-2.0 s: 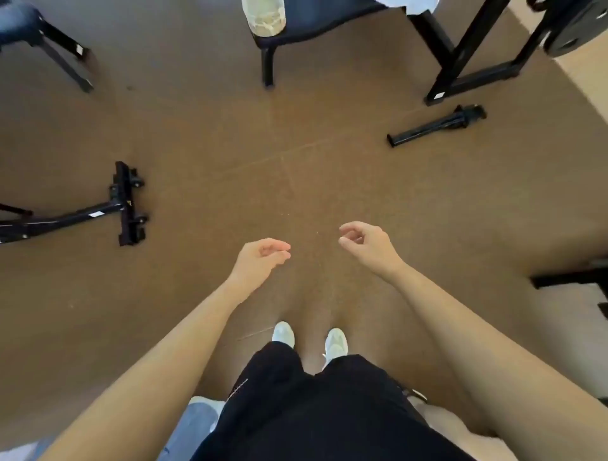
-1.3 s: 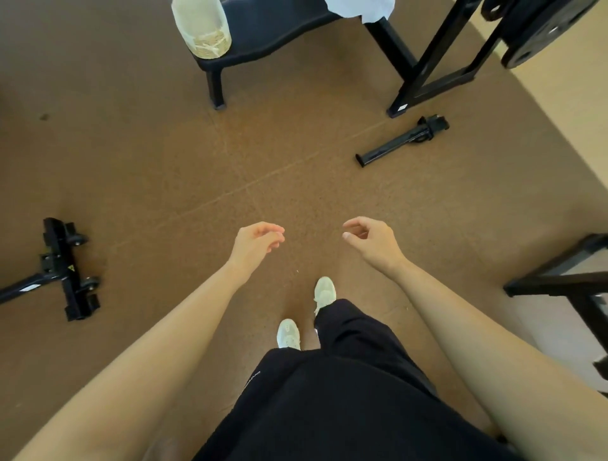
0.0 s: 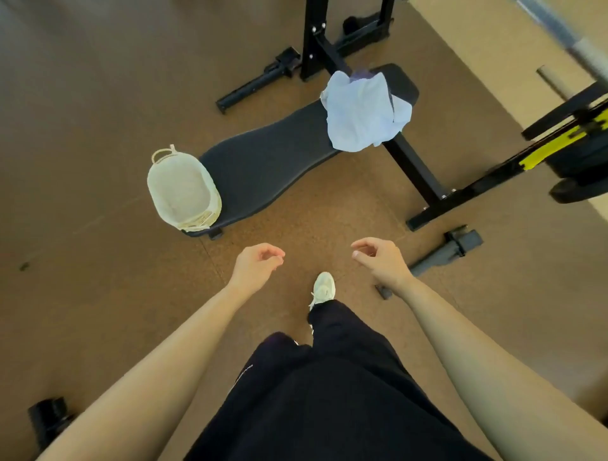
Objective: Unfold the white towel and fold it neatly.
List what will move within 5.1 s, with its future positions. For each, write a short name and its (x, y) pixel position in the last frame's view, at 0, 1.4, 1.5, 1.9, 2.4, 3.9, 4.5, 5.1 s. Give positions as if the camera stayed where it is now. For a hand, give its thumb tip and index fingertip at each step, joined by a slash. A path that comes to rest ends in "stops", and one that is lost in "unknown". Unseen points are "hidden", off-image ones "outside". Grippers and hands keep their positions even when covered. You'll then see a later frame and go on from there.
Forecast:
white towel: (361, 114) (357, 150) (356, 152) (355, 149) (339, 147) (280, 176) (284, 175) (292, 195)
left hand: (279, 259)/(284, 257) (352, 87)/(347, 82) (351, 88)/(349, 86) (350, 85)/(347, 85) (325, 102)/(324, 106) (211, 146)/(204, 144) (257, 193)/(255, 189) (247, 196)/(243, 193)
right hand: (354, 255)/(352, 251) (357, 86)/(358, 78) (358, 86)/(356, 80) (363, 82)/(365, 80) (351, 91)/(354, 83) (295, 110)/(294, 104) (298, 160)/(297, 140) (291, 137)/(292, 139)

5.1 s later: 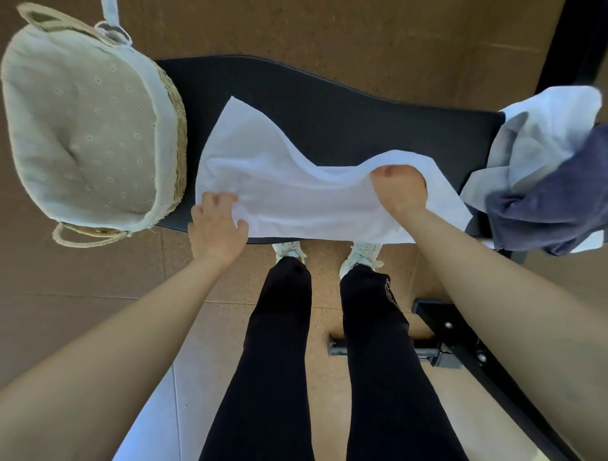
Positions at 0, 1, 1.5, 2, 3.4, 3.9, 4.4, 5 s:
white towel: (318, 200) (330, 154) (339, 152) (334, 149) (332, 154) (300, 146) (256, 147) (244, 160)
left hand: (236, 219)/(233, 202) (244, 93)/(215, 69) (294, 149)/(275, 111) (347, 211)/(344, 171) (451, 224)/(449, 207) (321, 184)/(320, 193) (222, 203)/(234, 210) (190, 215)/(197, 219)
right hand: (388, 173)/(387, 190) (401, 148)/(431, 87) (399, 158)/(454, 109) (485, 131)/(498, 110) (497, 109)/(492, 96) (382, 56)/(376, 52) (237, 40)/(251, 46) (187, 53)/(179, 47)

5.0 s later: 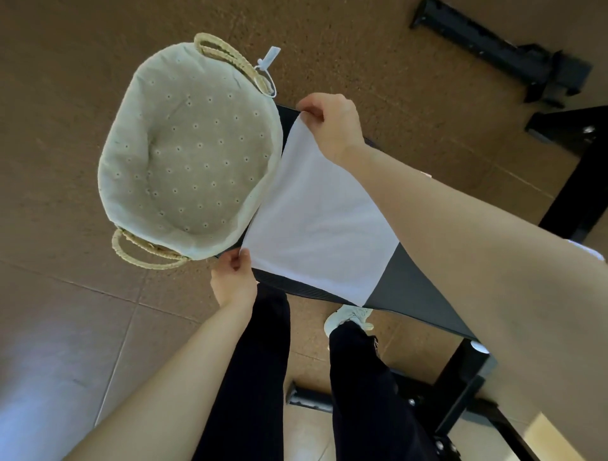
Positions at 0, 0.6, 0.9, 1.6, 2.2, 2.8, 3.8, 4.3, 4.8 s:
white towel: (318, 219) (337, 209) (336, 209) (349, 251) (360, 229) (359, 214) (397, 253) (372, 242) (370, 243)
left hand: (241, 250)/(243, 254) (257, 240)/(245, 246) (257, 244)/(244, 247) (268, 296)/(271, 292) (294, 221)/(288, 207) (304, 199)/(293, 177) (373, 249)/(379, 230) (337, 231)/(346, 229) (349, 266)/(361, 234)
right hand: (308, 112)/(300, 103) (371, 260)/(394, 251) (353, 289)/(359, 294) (405, 319)/(400, 302) (429, 233)/(423, 236) (419, 199)/(434, 190) (426, 259)/(438, 245) (346, 243)/(355, 217) (376, 274)/(402, 235)

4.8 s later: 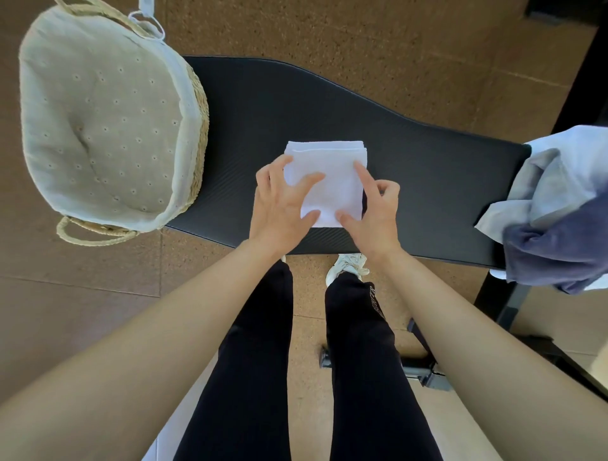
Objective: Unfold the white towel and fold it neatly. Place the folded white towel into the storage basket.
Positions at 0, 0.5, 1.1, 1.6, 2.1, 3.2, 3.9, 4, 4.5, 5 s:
white towel: (327, 181) (324, 179) (304, 192) (315, 202) (238, 215) (139, 77) (140, 77) (141, 77) (129, 81) (129, 81)
left hand: (312, 211)/(314, 173) (320, 222)/(312, 174) (290, 200)/(270, 180) (306, 195)/(290, 166) (203, 202)/(199, 194) (126, 71)/(117, 86) (172, 94)/(140, 64) (174, 91)/(139, 62) (187, 122)/(187, 109) (427, 237)/(438, 237)
right hand: (341, 212)/(360, 164) (341, 209)/(366, 155) (319, 237)/(305, 195) (322, 225)/(340, 187) (275, 235)/(275, 201) (182, 110)/(163, 62) (180, 109)/(157, 66) (182, 111)/(157, 66) (239, 164)/(243, 136) (542, 231)/(543, 226)

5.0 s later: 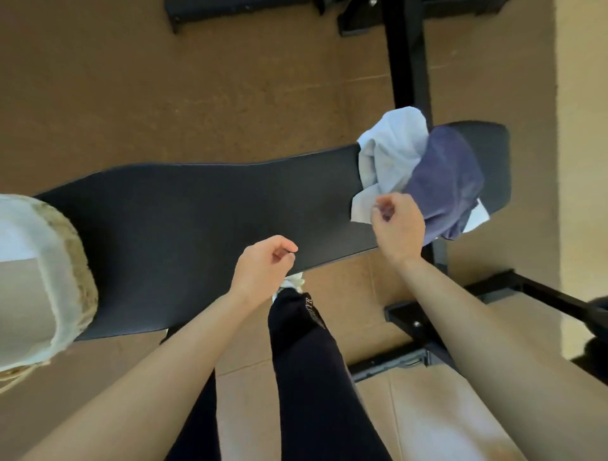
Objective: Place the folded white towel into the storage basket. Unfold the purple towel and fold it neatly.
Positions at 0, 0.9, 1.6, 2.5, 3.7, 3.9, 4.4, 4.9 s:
purple towel with printed logo: (445, 181) (428, 181) (386, 178) (328, 211) (220, 234) (224, 240) (228, 216) (236, 225)
left hand: (288, 256)/(296, 252) (392, 225)/(386, 228) (422, 209)/(416, 192) (306, 173)/(310, 180) (94, 201)/(101, 195) (88, 212)/(98, 205) (38, 189)/(59, 181) (72, 196)/(79, 189)
right hand: (377, 210)/(378, 204) (412, 216)/(410, 209) (423, 186)/(426, 186) (386, 185)/(378, 183) (313, 177)/(316, 180) (328, 182)/(335, 191) (318, 129)/(315, 128) (314, 146)/(310, 142)

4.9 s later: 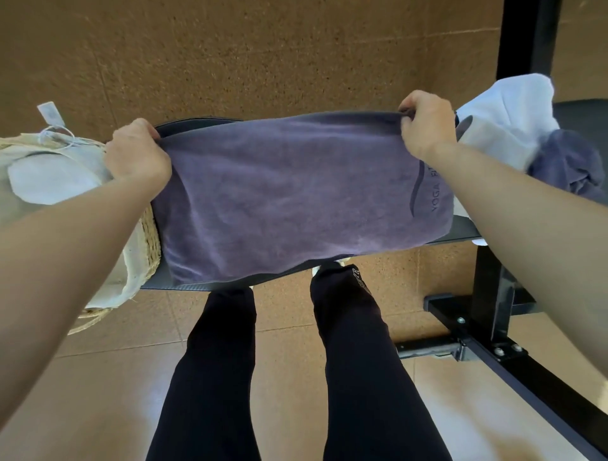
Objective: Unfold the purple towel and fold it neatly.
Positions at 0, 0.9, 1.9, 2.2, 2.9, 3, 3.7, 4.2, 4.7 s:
purple towel with printed logo: (299, 195) (288, 222) (300, 191) (298, 188) (308, 191) (301, 190) (302, 205) (305, 192) (308, 190)
left hand: (146, 145)/(151, 138) (218, 273)/(205, 248) (185, 123)/(184, 116) (257, 160)/(249, 132) (315, 246)/(304, 210) (354, 238)/(353, 221) (433, 241)/(434, 231) (364, 185)/(352, 144) (436, 227)/(444, 206)
right hand: (409, 114)/(403, 109) (349, 212)/(373, 211) (405, 130)/(413, 110) (432, 131)/(437, 108) (432, 223)/(448, 208) (450, 224)/(453, 219) (432, 144)/(442, 114) (471, 114)/(468, 119) (460, 126)/(470, 130)

